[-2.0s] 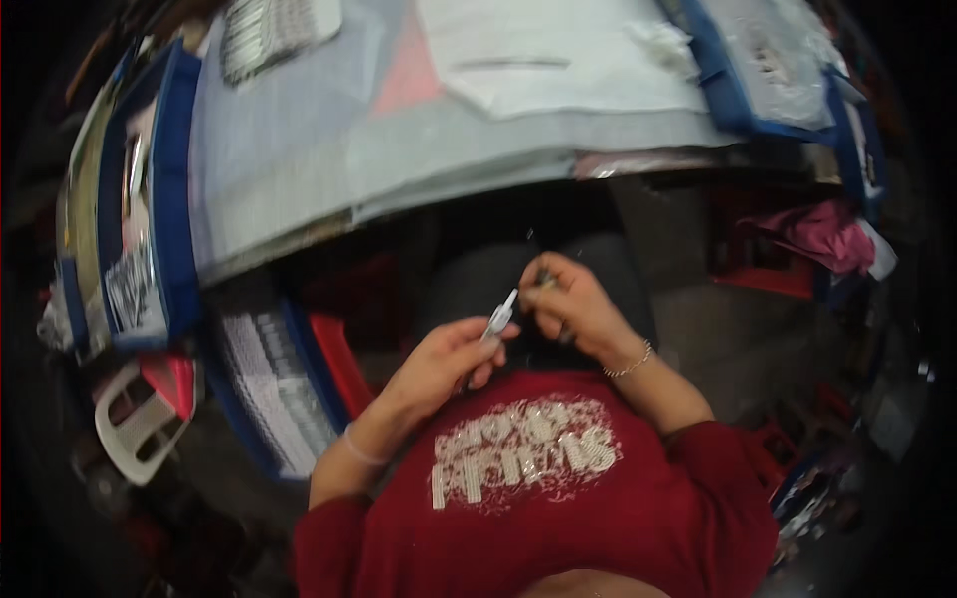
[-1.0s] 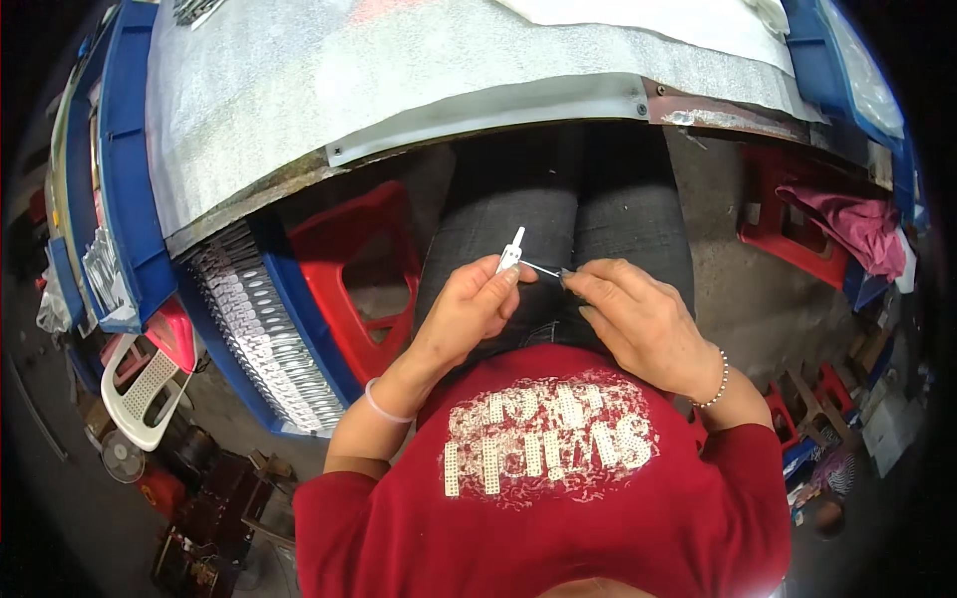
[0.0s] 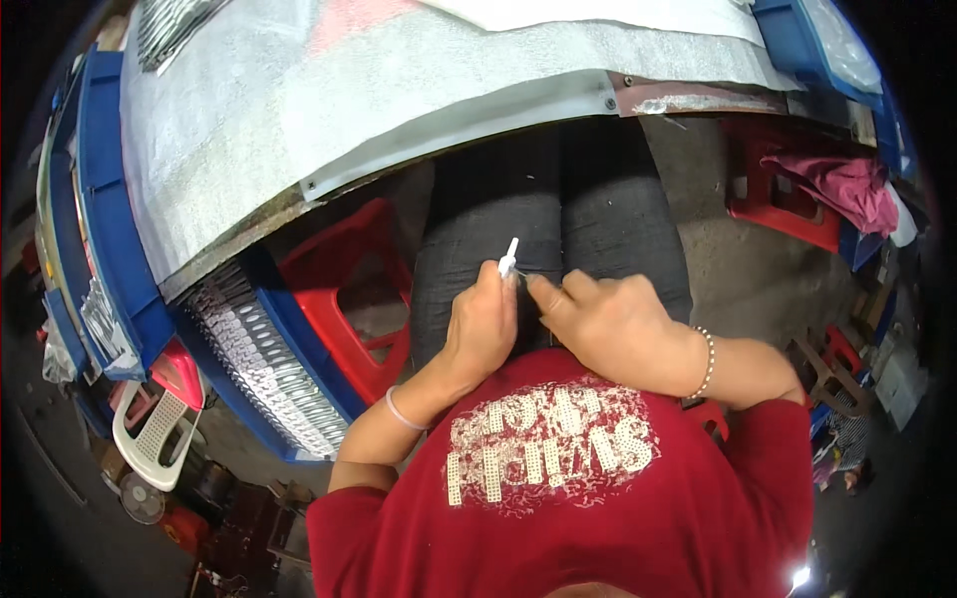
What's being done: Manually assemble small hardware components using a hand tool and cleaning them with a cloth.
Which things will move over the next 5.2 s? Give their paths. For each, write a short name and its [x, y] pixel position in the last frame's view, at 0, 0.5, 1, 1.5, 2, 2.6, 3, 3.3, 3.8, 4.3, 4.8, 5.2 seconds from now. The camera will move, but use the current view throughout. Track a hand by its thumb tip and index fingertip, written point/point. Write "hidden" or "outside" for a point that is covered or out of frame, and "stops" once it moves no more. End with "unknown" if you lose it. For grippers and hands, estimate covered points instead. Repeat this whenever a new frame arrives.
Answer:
metal drafting compass with white top: [505, 268] [496, 265] [490, 260] [493, 268] [492, 267] [493, 261] [492, 256] [476, 263] [476, 247] [501, 244] [499, 266] [499, 262]
small screwdriver with wrapped handle: [550, 290] [547, 278] [555, 280] [556, 286] [547, 279] [542, 279] [544, 275] [544, 273] [545, 270] [546, 267] [550, 285] [533, 263]
left hand: [509, 278]/[500, 281] [507, 275]/[497, 277] [499, 269]/[505, 280] [502, 273]/[503, 279] [501, 272]/[495, 277] [501, 273]/[508, 282] [502, 267]/[507, 273] [485, 271]/[493, 277] [483, 254]/[488, 255] [504, 256]/[510, 264] [508, 272]/[508, 280] [508, 270]/[507, 278]
right hand: [565, 318]/[540, 286] [561, 304]/[520, 271] [566, 310]/[550, 267] [571, 301]/[550, 266] [560, 310]/[523, 271] [566, 320]/[545, 278] [568, 301]/[548, 262] [541, 281]/[524, 267] [529, 288]/[527, 270] [564, 295]/[552, 259] [565, 310]/[544, 282] [560, 285]/[537, 255]

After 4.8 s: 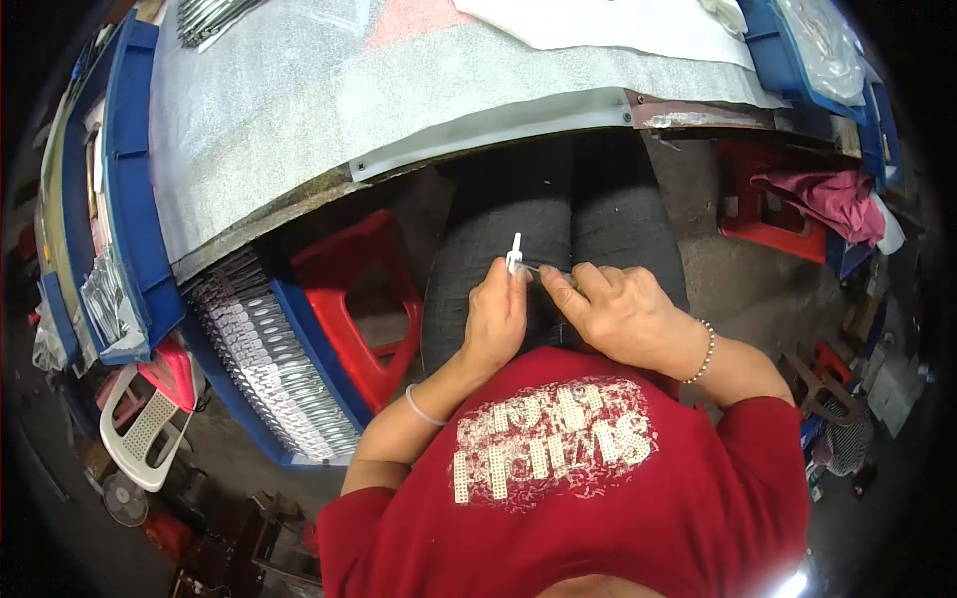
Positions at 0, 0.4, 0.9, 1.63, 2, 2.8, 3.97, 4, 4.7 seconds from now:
small screwdriver with wrapped handle: [564, 278] [551, 261] [555, 270] [535, 258] [557, 276] [565, 262] [599, 258] stops
left hand: [521, 270]/[521, 279] [522, 268]/[520, 277] [522, 268]/[515, 272] [514, 264]/[511, 265] [515, 268]/[524, 278] [513, 263]/[513, 268] [530, 289]/[531, 272] [529, 288]/[529, 271] [518, 276]/[520, 260]
right hand: [577, 302]/[559, 275] [574, 277]/[553, 250] [570, 293]/[536, 261] [558, 274]/[537, 251] [581, 301]/[563, 265] [556, 269]/[544, 237] [520, 318]/[518, 319] [516, 323]/[515, 324] [515, 309]/[522, 323]

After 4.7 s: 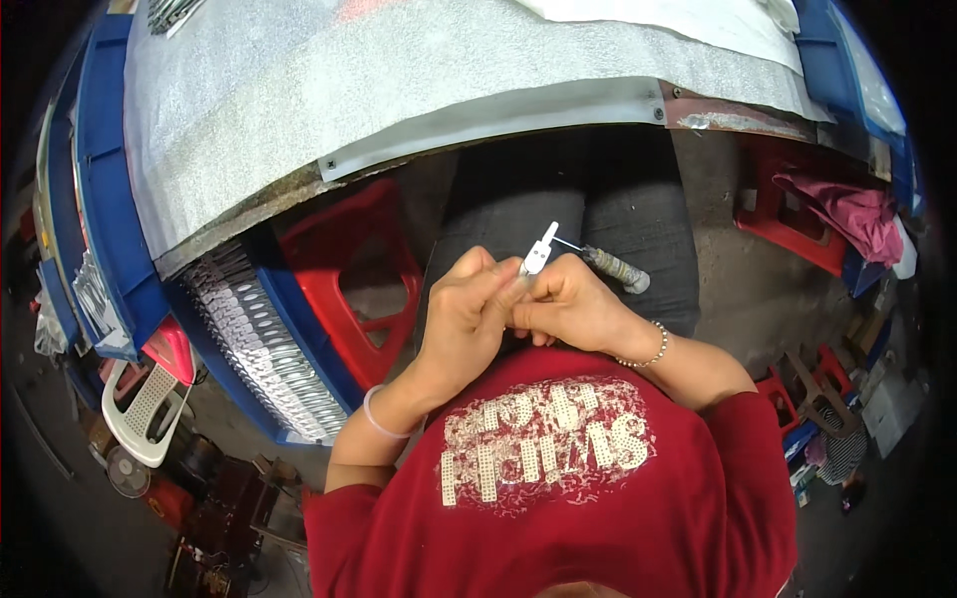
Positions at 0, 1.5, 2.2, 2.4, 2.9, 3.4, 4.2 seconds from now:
metal drafting compass with white top: [531, 268] [514, 297] [509, 279] [510, 284] [499, 286] [481, 275] [479, 267]
small screwdriver with wrapped handle: [610, 265] [610, 265] [610, 265] [610, 265] [610, 265] [610, 265] [576, 247]
left hand: [517, 280]/[520, 263] [499, 317]/[502, 302] [490, 296]/[497, 274] [491, 302]/[497, 281] [497, 300]/[514, 277] [463, 293]/[505, 286] [490, 277]/[503, 274]
right hand: [511, 314]/[518, 328] [496, 345]/[510, 356] [489, 325]/[503, 341] [489, 334]/[500, 348] [490, 331]/[491, 343] [502, 312]/[506, 329] [566, 265]/[569, 232]

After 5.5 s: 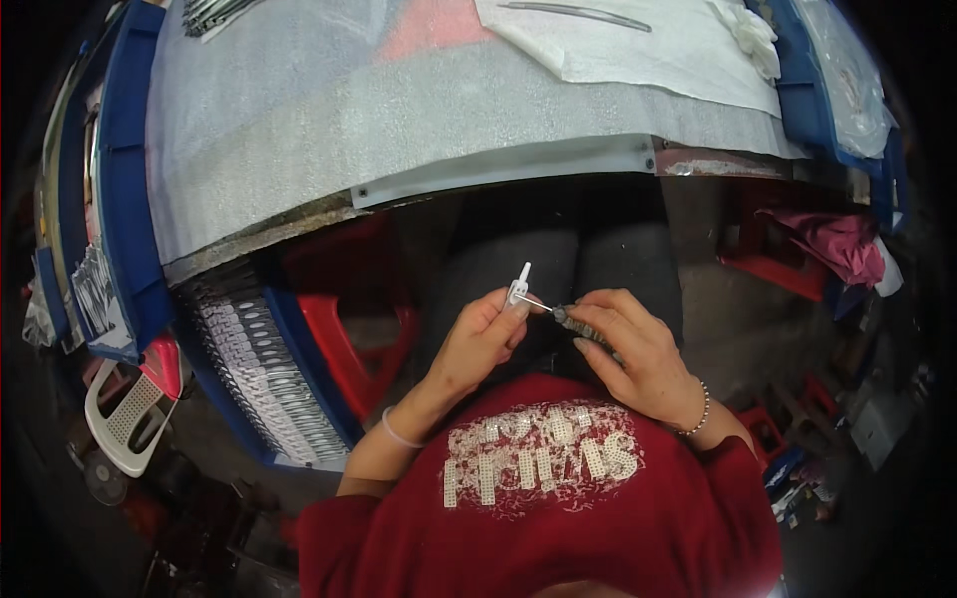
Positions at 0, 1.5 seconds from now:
small screwdriver with wrapped handle: [576, 324] [566, 307]
left hand: [524, 304]/[541, 312] [523, 297]/[513, 302]
right hand: [587, 345]/[577, 314] [559, 313]/[545, 287]

